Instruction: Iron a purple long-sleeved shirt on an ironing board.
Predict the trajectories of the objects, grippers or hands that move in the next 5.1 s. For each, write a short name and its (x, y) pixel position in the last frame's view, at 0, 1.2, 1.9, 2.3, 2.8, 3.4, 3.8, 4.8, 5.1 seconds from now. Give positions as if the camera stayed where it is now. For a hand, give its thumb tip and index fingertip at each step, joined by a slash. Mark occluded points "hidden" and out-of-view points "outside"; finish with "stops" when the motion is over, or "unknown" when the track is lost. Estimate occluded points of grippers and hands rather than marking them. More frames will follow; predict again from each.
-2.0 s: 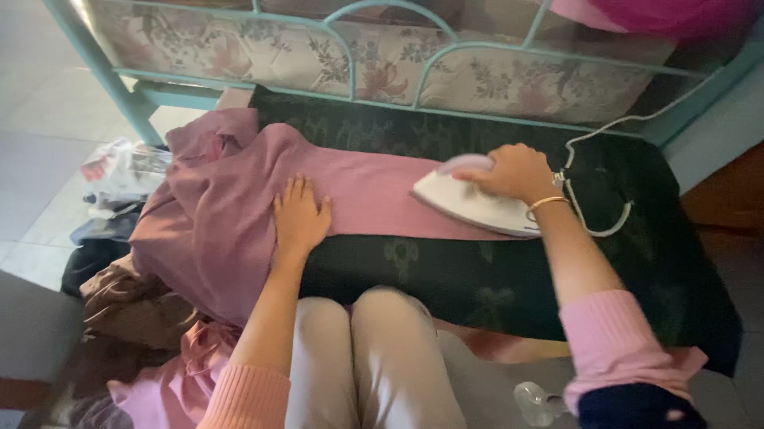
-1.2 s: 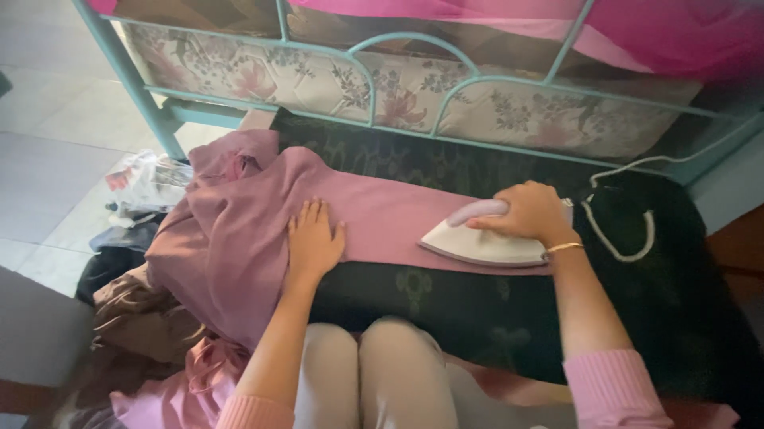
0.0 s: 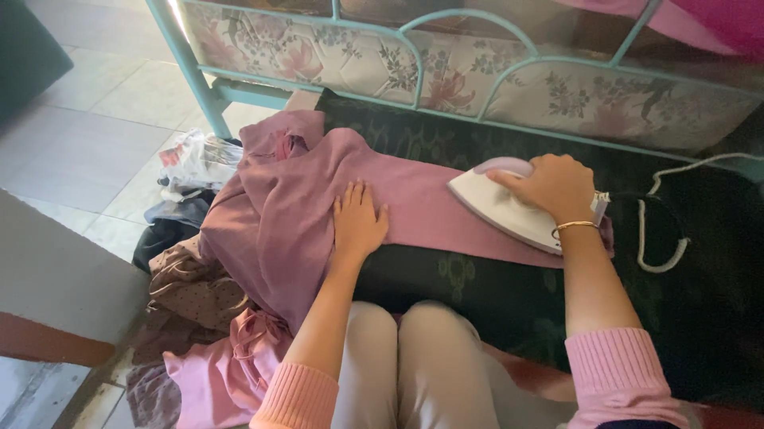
white and lilac electric iron: (516, 205) (423, 191) (407, 178) (383, 168) (375, 184) (371, 194) (368, 174) (373, 184) (377, 188)
purple long-sleeved shirt: (304, 212) (304, 212) (310, 204) (310, 196) (294, 203) stops
left hand: (384, 209)/(365, 183) (334, 177)/(329, 165) (335, 140)/(330, 133) (335, 135)/(327, 132) (326, 166)/(324, 159) (319, 181)/(314, 165) stops
right hand: (490, 180)/(532, 178) (393, 171)/(429, 171) (378, 152)/(422, 156) (360, 125)/(394, 137) (355, 139)/(384, 148) (353, 149)/(381, 156) (350, 129)/(378, 136) (353, 140)/(382, 145) (358, 144)/(388, 150)

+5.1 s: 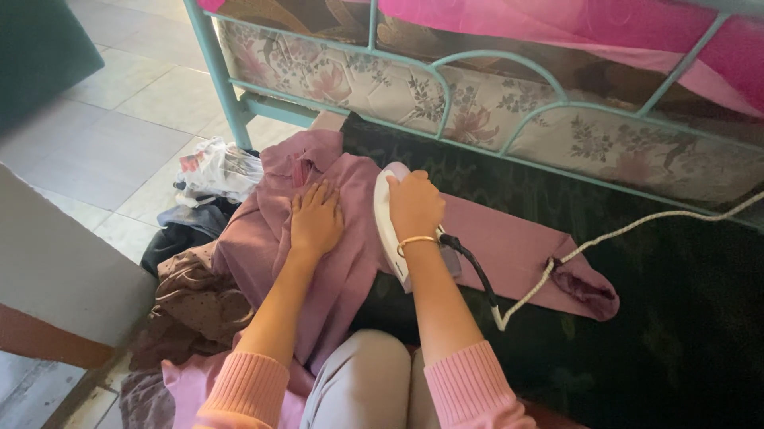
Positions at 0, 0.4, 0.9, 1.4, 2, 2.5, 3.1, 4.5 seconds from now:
white and lilac electric iron: (401, 224) (413, 230) (425, 233) (465, 241) (518, 259) outside (433, 260) (406, 219)
left hand: (338, 207)/(335, 189) (339, 208)/(337, 189) (342, 212)/(337, 184) (401, 221)/(405, 191) (413, 220)/(406, 194) (413, 220)/(403, 196) (355, 196)/(352, 174) (335, 194)/(339, 181)
right hand: (387, 178)/(416, 186) (400, 182)/(429, 192) (412, 185)/(441, 195) (457, 191)/(488, 204) (508, 210)/(539, 221) (735, 222)/outside (417, 217)/(443, 217) (395, 176)/(419, 181)

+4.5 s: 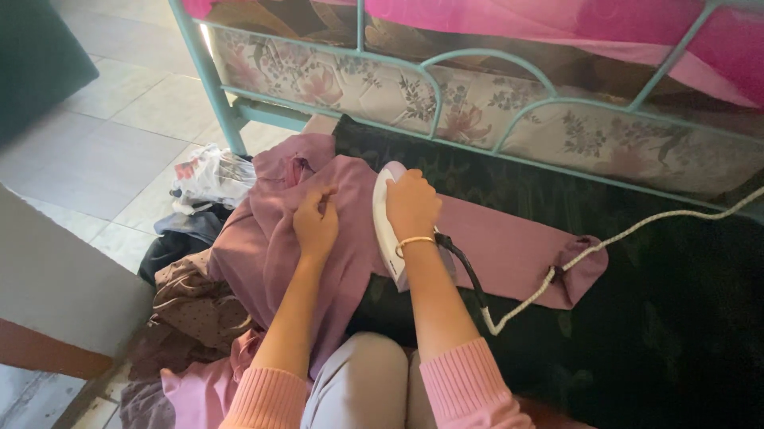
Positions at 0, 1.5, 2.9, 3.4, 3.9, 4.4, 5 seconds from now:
white and lilac electric iron: (400, 223) (458, 239) (509, 251) (518, 255) (533, 273) (608, 346) (635, 295)
left hand: (328, 200)/(332, 187) (411, 218)/(400, 200) (421, 232)/(404, 203) (418, 230)/(403, 202) (432, 242)/(402, 203) (431, 241)/(403, 201) (417, 226)/(398, 201)
right hand: (388, 180)/(412, 184) (451, 193)/(477, 197) (506, 207)/(536, 213) (516, 210)/(547, 218) (532, 225)/(564, 234) (613, 293)/(650, 315) (602, 255)/(665, 268)

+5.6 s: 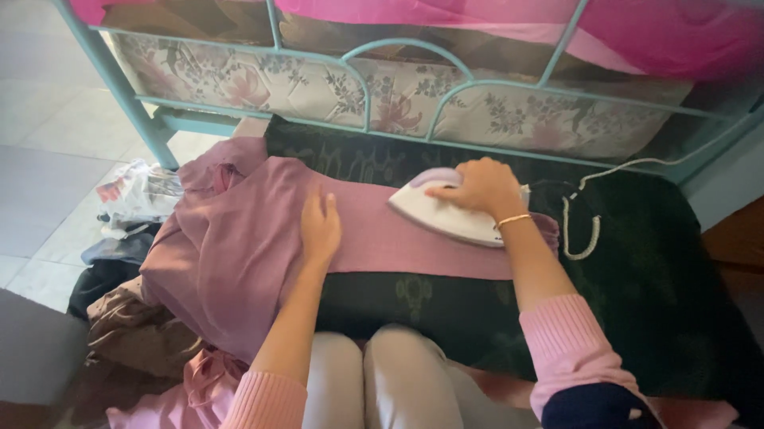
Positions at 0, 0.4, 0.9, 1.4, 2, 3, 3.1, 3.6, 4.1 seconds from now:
white and lilac electric iron: (454, 209) (484, 224) (502, 246) (501, 244) (441, 212) (349, 209) (359, 204) (434, 265) (577, 326)
left hand: (328, 195)/(317, 181) (359, 217)/(340, 192) (359, 216)/(341, 192) (358, 218)/(342, 193) (303, 225)/(287, 197) (274, 206)/(254, 182) (276, 207)/(254, 183) (294, 212)/(275, 185) (398, 245)/(385, 215)
right hand: (429, 195)/(464, 185) (464, 216)/(491, 207) (486, 229)/(513, 231) (484, 229)/(512, 225) (415, 181)/(454, 186) (320, 188)/(358, 187) (328, 171)/(365, 176) (408, 231)/(435, 233) (548, 283)/(593, 306)

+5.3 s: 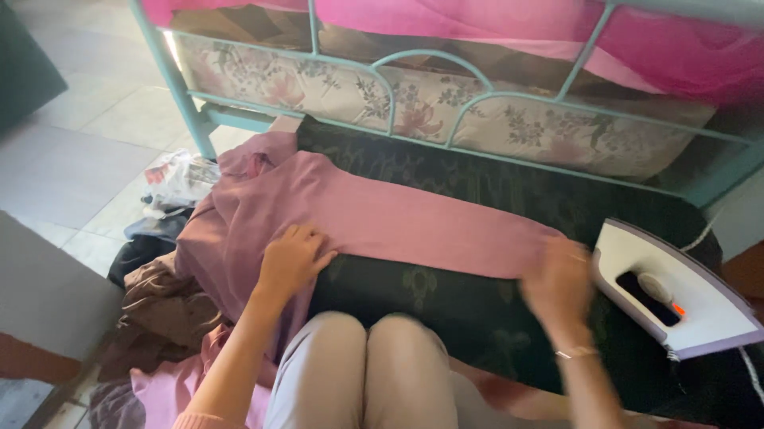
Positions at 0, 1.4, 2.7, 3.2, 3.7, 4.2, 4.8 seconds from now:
purple long-sleeved shirt: (277, 226) (338, 254) (346, 260) (363, 206) (364, 234) (361, 228) (355, 225)
left hand: (335, 257)/(324, 242) (395, 329)/(401, 318) (323, 161)/(331, 159) (329, 44)/(332, 43) (337, 116)/(338, 101) (390, 174)/(395, 161) (368, 185)/(366, 168)
right hand: (530, 260)/(540, 248) (476, 250)/(502, 238) (527, 262)/(530, 262) (546, 145)/(554, 150) (491, 184)/(505, 197) (416, 173)/(421, 153) (494, 214)/(511, 194)

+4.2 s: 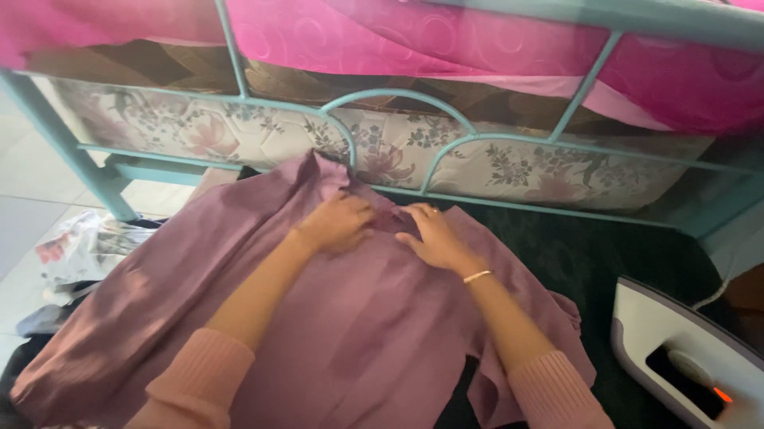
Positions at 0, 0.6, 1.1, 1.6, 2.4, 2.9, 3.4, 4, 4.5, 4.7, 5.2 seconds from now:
purple long-sleeved shirt: (340, 310) (334, 322) (324, 310) (319, 346) (351, 408) (328, 347) (341, 372) (348, 362) (338, 346) (331, 341) (329, 345)
left hand: (368, 235)/(373, 218) (344, 264)/(340, 242) outside outside outside (430, 382)/(419, 353) outside/(496, 405) outside/(476, 423) (390, 337)/(380, 318) (263, 296)/(233, 285) (221, 293)/(201, 292)
right hand: (400, 235)/(403, 208) (503, 289)/(518, 259) (449, 369)/(460, 357) (473, 321)/(471, 304) (639, 391)/(631, 377) (566, 332)/(577, 326) (682, 293)/(658, 294) (509, 344)/(510, 310) (603, 343)/(604, 345) (659, 342)/(654, 344) (641, 369)/(654, 347)

